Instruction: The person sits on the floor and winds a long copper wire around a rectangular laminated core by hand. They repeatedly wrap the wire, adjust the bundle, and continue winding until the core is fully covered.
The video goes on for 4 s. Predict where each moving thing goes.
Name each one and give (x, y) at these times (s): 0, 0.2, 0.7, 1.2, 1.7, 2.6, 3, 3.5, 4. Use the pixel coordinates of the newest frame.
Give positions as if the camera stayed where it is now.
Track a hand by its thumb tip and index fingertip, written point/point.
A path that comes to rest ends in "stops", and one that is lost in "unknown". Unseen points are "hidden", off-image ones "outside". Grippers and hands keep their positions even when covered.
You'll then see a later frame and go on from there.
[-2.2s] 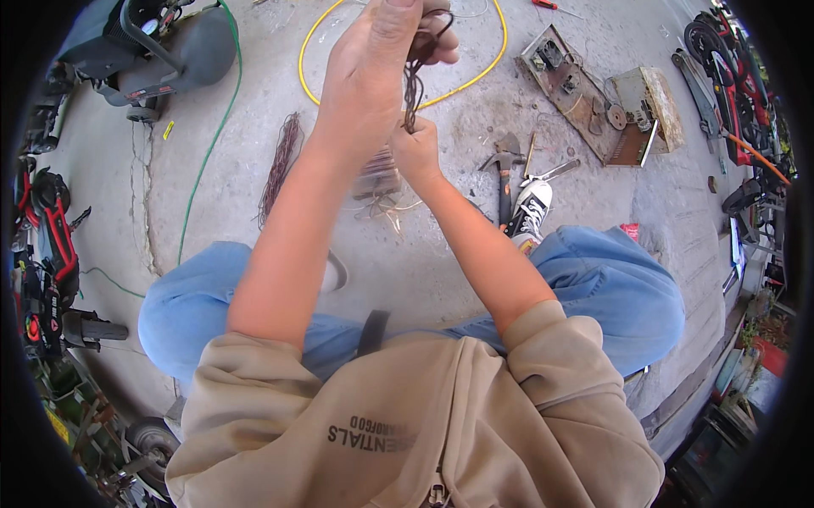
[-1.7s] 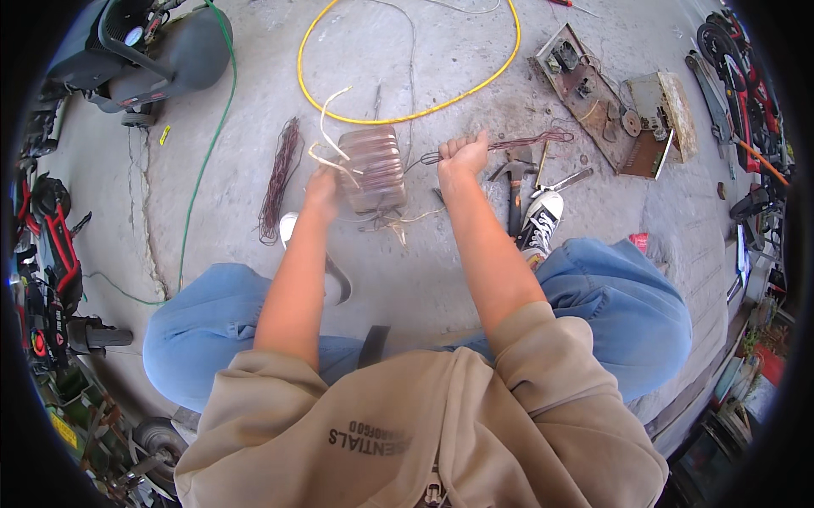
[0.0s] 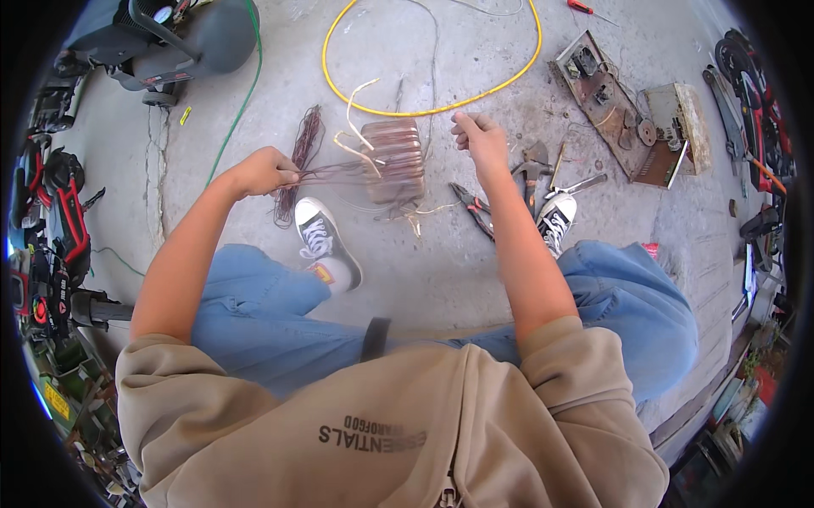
folded copper wire bundle: (318, 175) (287, 186) (313, 168) (532, 119) (532, 137) (458, 160) (436, 145) (240, 202) (306, 241)
copper-wound transformer core: (393, 161) (384, 162) (390, 162) (390, 162) (390, 162) (388, 167) (389, 165) (396, 193) (396, 193)
left hand: (294, 181)/(294, 181) (252, 190)/(252, 198) (298, 160)/(286, 155) (478, 136)/(470, 168) (482, 149)/(473, 149) (361, 161)/(372, 160) (348, 167)/(349, 160) (239, 183)/(240, 172) (325, 227)/(336, 219)
right hand: (457, 115)/(453, 120) (406, 133)/(410, 133) (295, 187)/(311, 184) (547, 82)/(536, 125) (484, 136)/(482, 146) (426, 151)/(415, 155) (424, 145)/(414, 153) (347, 172)/(346, 119) (329, 287)/(315, 249)

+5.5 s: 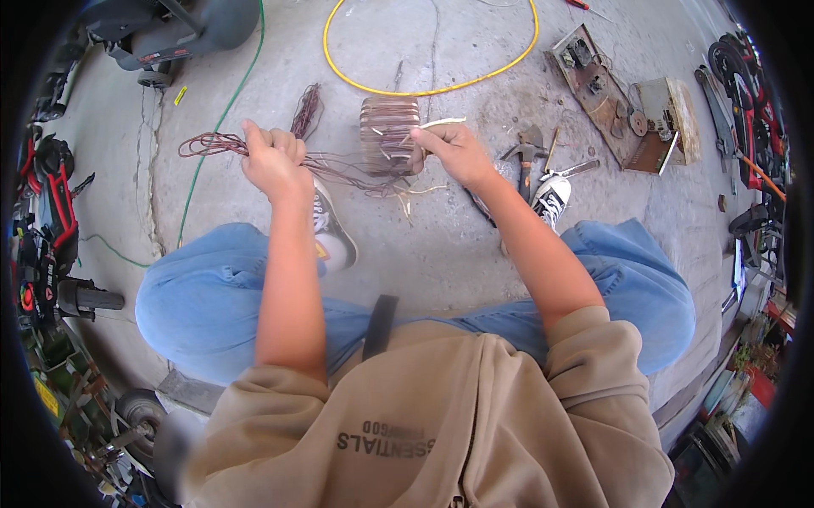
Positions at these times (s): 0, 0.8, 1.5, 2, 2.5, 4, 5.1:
folded copper wire bundle: (280, 157) (296, 141) (294, 159) (490, 66) (495, 113) (449, 134) (247, 103)
left hand: (247, 119)/(265, 157) (261, 99)/(281, 142) (277, 112)/(298, 160) (527, 72)/(500, 74) (337, 123)/(344, 123) (359, 144)/(365, 139) (247, 79)/(257, 92)
right hand: (413, 133)/(414, 155) (378, 198)/(377, 196) (360, 134)/(355, 123) (438, 116)/(439, 116) (461, 115)/(454, 129) (445, 127)/(436, 134) (337, 136)/(349, 79)

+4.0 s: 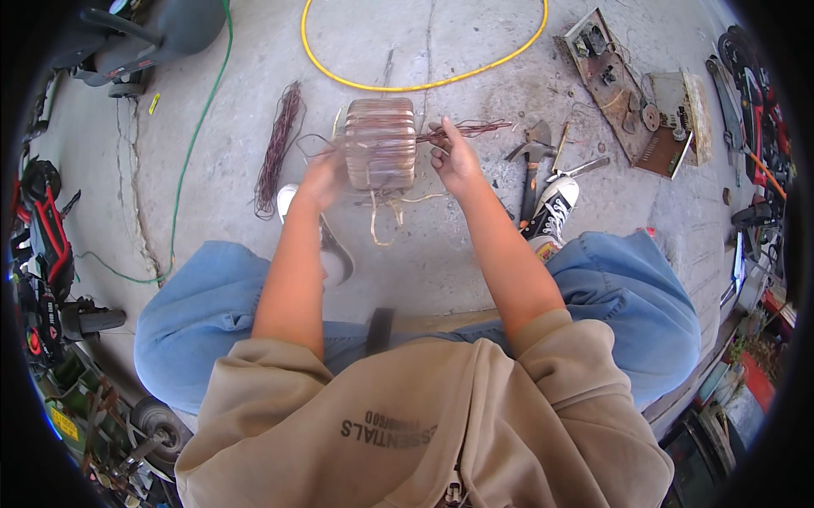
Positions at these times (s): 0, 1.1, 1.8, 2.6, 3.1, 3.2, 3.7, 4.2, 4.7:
folded copper wire bundle: (448, 132) (206, 147) (438, 38) (527, 55) (495, 123) (490, 122) (457, 138) (371, 151) (267, 136)
left hand: (348, 148)/(355, 140) (200, 119)/(216, 130) (547, 26)/(484, 72) (634, 32)/(587, 71) (309, 131)/(312, 127) (335, 155)/(338, 148) (348, 142)/(354, 137) (295, 141)/(321, 141) (235, 83)/(229, 92)
right hand: (443, 124)/(434, 132) (316, 181)/(326, 96) (368, 110)/(380, 118) (440, 94)/(440, 107) (458, 107)/(455, 128) (456, 107)/(452, 125) (430, 120)/(422, 130) (416, 146)/(412, 147) (448, 105)/(451, 97)

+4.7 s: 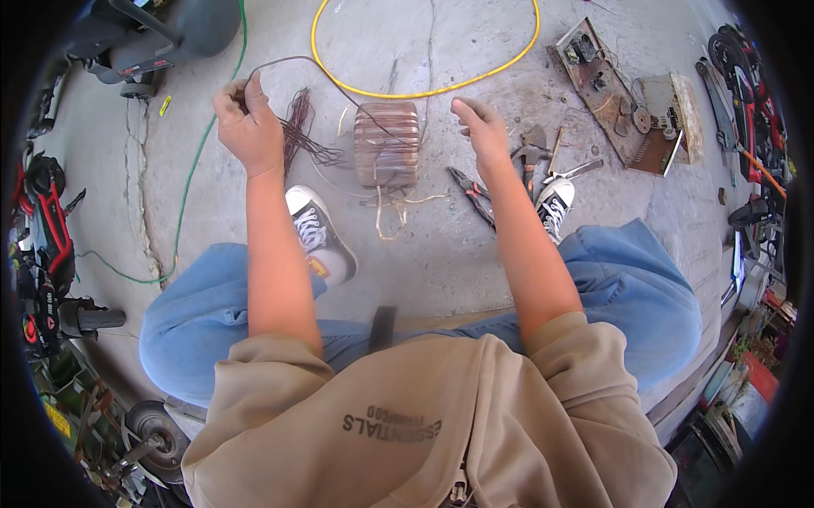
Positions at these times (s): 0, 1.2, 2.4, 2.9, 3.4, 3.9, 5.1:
folded copper wire bundle: (282, 130) (453, 128) (500, 141) (472, 149) (437, 154) (388, 160) (244, 112)
left hand: (256, 78)/(250, 87) (535, 12)/(481, 49) (308, 114)/(313, 112) (358, 152)/(364, 148) (350, 141)/(359, 144) (308, 149)/(333, 144) (273, 85)/(243, 108)
right hand: (449, 107)/(451, 102) (401, 148)/(405, 140) (493, 119)/(482, 139) (453, 128)/(447, 140) (425, 138)/(421, 139) (420, 146)/(414, 148) (369, 174)/(368, 124)

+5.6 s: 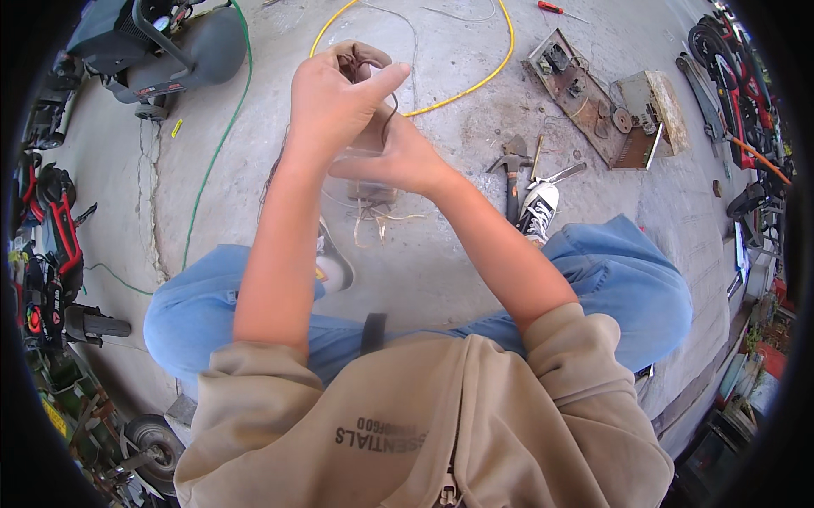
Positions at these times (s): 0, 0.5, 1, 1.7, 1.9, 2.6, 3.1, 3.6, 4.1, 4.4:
folded copper wire bundle: (362, 86) (449, 79) (500, 122) (471, 153) (469, 154) (334, 168) (302, 157) (273, 136) (427, 105) (469, 68)
copper-wound transformer core: (374, 171) (374, 171) (374, 171) (374, 171) (371, 162) (377, 171) (374, 161) (375, 168) (373, 155) (373, 155)
left hand: (401, 66)/(375, 63) (485, 20)/(476, 51) (452, 139)/(444, 157) (321, 134)/(330, 139) (334, 155)/(346, 159) (274, 157)/(303, 160) (248, 128)/(264, 157) (262, 88)/(247, 120) (491, 60)/(451, 87) (511, 43)/(479, 80)
right hand: (336, 173)/(340, 101) (379, 101)/(393, 84) (500, 88)/(496, 121) (551, 119)/(536, 140) (549, 124)/(533, 144) (429, 163)/(418, 166) (367, 164)/(364, 153) (349, 141)/(353, 139) (377, 130)/(387, 123) (411, 128)/(416, 141)

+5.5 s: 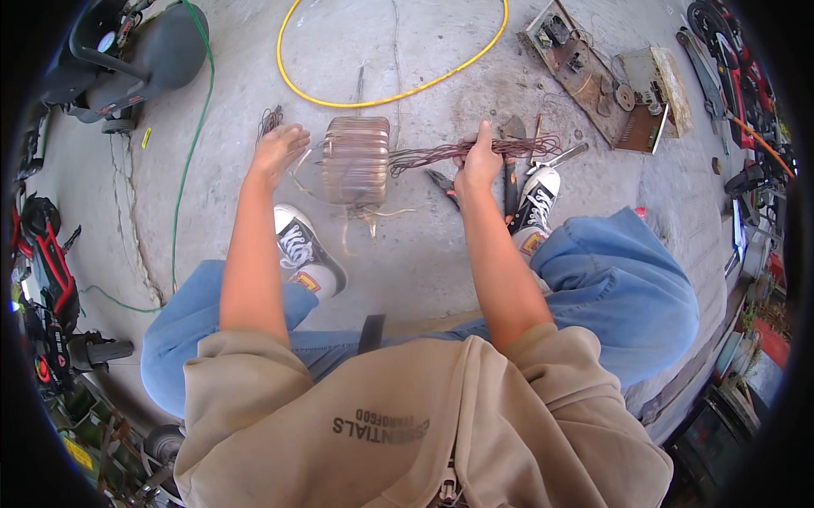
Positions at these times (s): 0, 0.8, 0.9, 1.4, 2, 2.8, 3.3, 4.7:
folded copper wire bundle: (471, 151) (413, 158) (408, 158) (323, 174) (278, 173) (358, 137) (395, 105) (512, 137)
copper-wound transformer core: (356, 161) (359, 162) (360, 164) (366, 162) (349, 171) (365, 188) stops
left hand: (294, 128)/(302, 128) (327, 174)/(335, 159) (325, 173)/(332, 162) (263, 171)/(286, 168) (208, 171)/(230, 184) (410, 56)/(345, 58) (465, 125)/(437, 80) (535, 137)/(486, 78)
right hand: (487, 121)/(473, 137) (406, 138)/(396, 147) (425, 137)/(418, 146) (397, 156)/(394, 161) (312, 145)/(301, 138) (432, 64)/(337, 78) (355, 163)/(362, 102) (466, 111)/(446, 116)

